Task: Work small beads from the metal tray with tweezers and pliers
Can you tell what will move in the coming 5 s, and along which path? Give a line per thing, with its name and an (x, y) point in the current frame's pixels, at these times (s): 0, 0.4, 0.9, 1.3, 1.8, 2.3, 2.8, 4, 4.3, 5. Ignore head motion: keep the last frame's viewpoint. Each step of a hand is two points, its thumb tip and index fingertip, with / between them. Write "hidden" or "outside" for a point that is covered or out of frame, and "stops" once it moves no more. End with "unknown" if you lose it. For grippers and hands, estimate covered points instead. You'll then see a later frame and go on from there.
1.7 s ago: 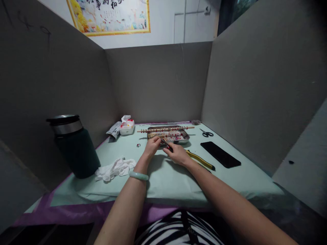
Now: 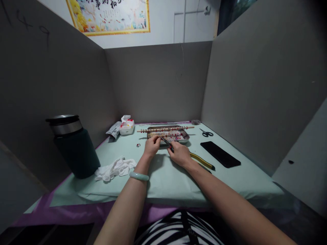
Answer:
right hand: (169, 148)/(171, 147) (168, 148)/(170, 147) (166, 148)/(168, 151) (167, 147)/(168, 153) (165, 148)/(168, 150) (165, 149)/(167, 150) (165, 149)/(165, 154) (168, 150)/(170, 151) stops

